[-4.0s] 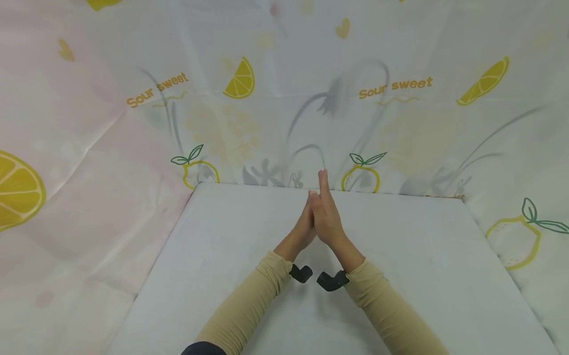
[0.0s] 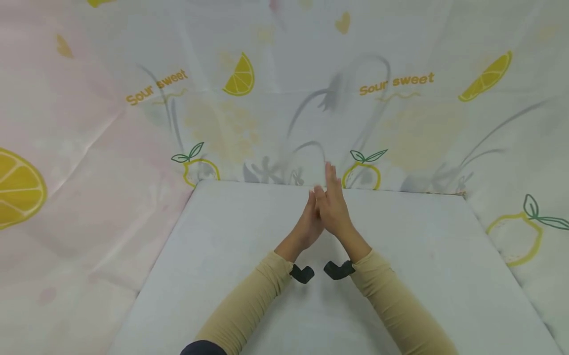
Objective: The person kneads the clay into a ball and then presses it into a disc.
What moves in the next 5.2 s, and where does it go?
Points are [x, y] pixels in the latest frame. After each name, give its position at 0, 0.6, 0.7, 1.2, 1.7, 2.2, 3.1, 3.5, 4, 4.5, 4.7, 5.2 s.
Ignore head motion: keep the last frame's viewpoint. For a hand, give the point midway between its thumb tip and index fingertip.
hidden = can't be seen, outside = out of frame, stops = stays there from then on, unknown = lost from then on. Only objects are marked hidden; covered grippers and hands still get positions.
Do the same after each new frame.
left hand: [319, 192] [308, 179] [310, 180] [322, 192] [312, 182] [314, 182] [308, 180] [315, 183] [316, 187] [306, 179] [306, 179] [320, 189]
right hand: [319, 174] [318, 194] [314, 199] [323, 178] [325, 183] [315, 193] [320, 194] [313, 198] [326, 180] [317, 197] [311, 202] [322, 185]

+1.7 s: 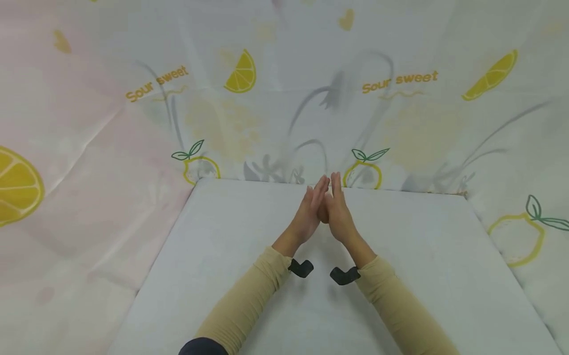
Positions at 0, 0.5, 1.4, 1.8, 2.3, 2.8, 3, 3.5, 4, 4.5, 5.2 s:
right hand: [327, 182] [316, 192] [321, 193] [315, 197] [328, 179] [319, 196] [313, 201] [324, 184] [330, 187] [313, 200] [329, 183]

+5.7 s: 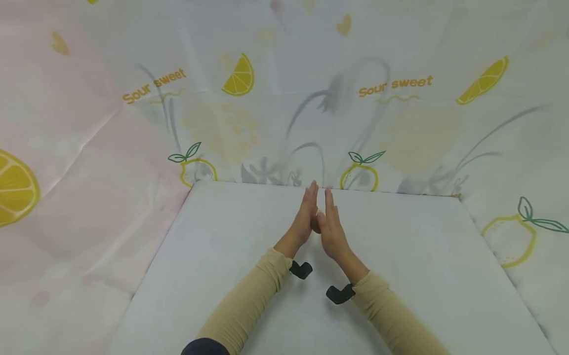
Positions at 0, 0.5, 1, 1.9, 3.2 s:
left hand: [308, 184] [315, 192] [314, 193] [313, 204] [328, 222]
right hand: [319, 201] [319, 197] [323, 197] [340, 221] [337, 222]

